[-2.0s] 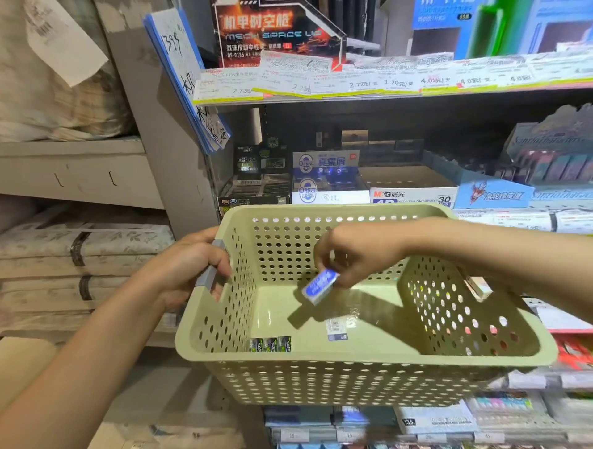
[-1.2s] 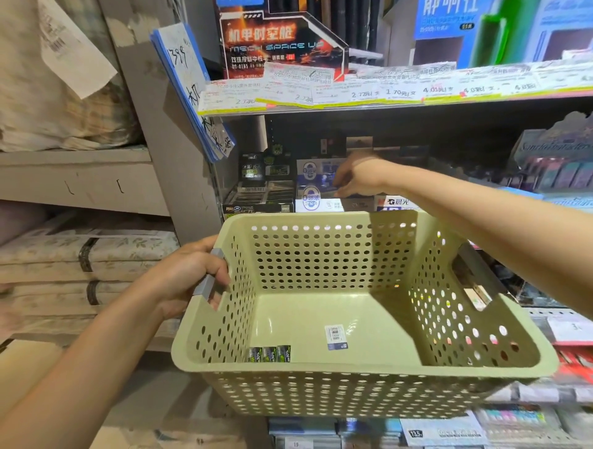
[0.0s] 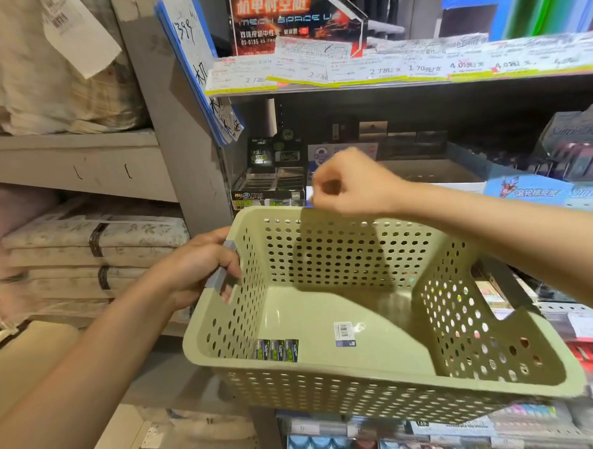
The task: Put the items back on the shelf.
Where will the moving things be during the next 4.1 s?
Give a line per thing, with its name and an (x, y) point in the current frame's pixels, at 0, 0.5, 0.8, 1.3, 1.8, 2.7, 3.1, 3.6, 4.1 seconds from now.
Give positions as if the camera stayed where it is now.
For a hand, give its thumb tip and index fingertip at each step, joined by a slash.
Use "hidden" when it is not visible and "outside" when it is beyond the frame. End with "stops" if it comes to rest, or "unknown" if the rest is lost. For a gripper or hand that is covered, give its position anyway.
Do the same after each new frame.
green perforated plastic basket: (366, 313) (371, 311) (369, 310) (370, 310) (365, 309) (356, 310) (349, 312) (338, 307) (333, 305)
pair of black and green erasers: (284, 350) (284, 350) (283, 359) (289, 350) (296, 339) (269, 288) (258, 186) (261, 175) (255, 176)
left hand: (236, 275)/(265, 244) (239, 281)/(268, 246) (241, 285)/(270, 251) (246, 286)/(272, 252) (242, 285)/(268, 252) (229, 281)/(254, 249) (217, 278)/(244, 250) (209, 276)/(237, 246) (206, 275)/(233, 243)
right hand: (312, 193)/(326, 208) (300, 374)/(287, 331) (301, 354)/(278, 326) (291, 366)/(292, 331) (319, 344)/(284, 320) (289, 307)/(277, 279) (271, 201)/(267, 184) (261, 181)/(274, 169) (259, 184)/(266, 175)

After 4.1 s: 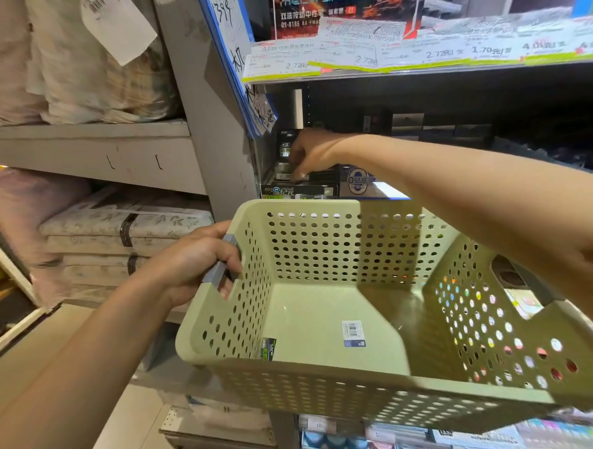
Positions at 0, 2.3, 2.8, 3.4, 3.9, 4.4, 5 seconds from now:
green perforated plastic basket: (369, 310) (383, 320) (370, 316) (374, 316) (361, 315) stops
black and green eraser: (268, 349) (281, 369) (293, 306) (291, 160) (295, 171) hidden hidden
left hand: (236, 271)/(264, 240) (249, 289)/(282, 248) (236, 282)/(266, 244) (237, 279)/(266, 242) (223, 279)/(254, 243) (220, 281)/(249, 245) (219, 276)/(250, 242)
right hand: (289, 179)/(295, 169) (282, 346)/(284, 342) (306, 304)/(289, 294) (297, 167)/(299, 157) (288, 175)/(290, 167) (286, 178)/(285, 174) (285, 182)/(281, 169)

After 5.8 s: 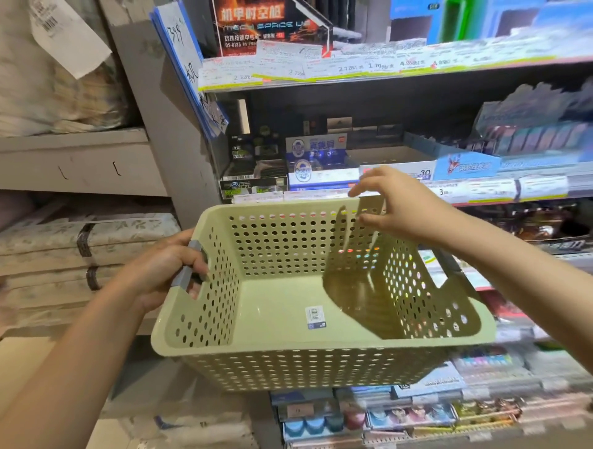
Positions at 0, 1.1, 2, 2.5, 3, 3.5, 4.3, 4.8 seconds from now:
green perforated plastic basket: (317, 296) (436, 387) outside outside outside outside outside outside
left hand: (204, 275)/(227, 242) (314, 395)/(327, 341) outside/(329, 414) outside outside outside outside outside
right hand: (353, 214)/(346, 190) (538, 329)/(502, 275) (486, 420)/(467, 371) outside/(434, 415) outside/(416, 445) outside outside outside

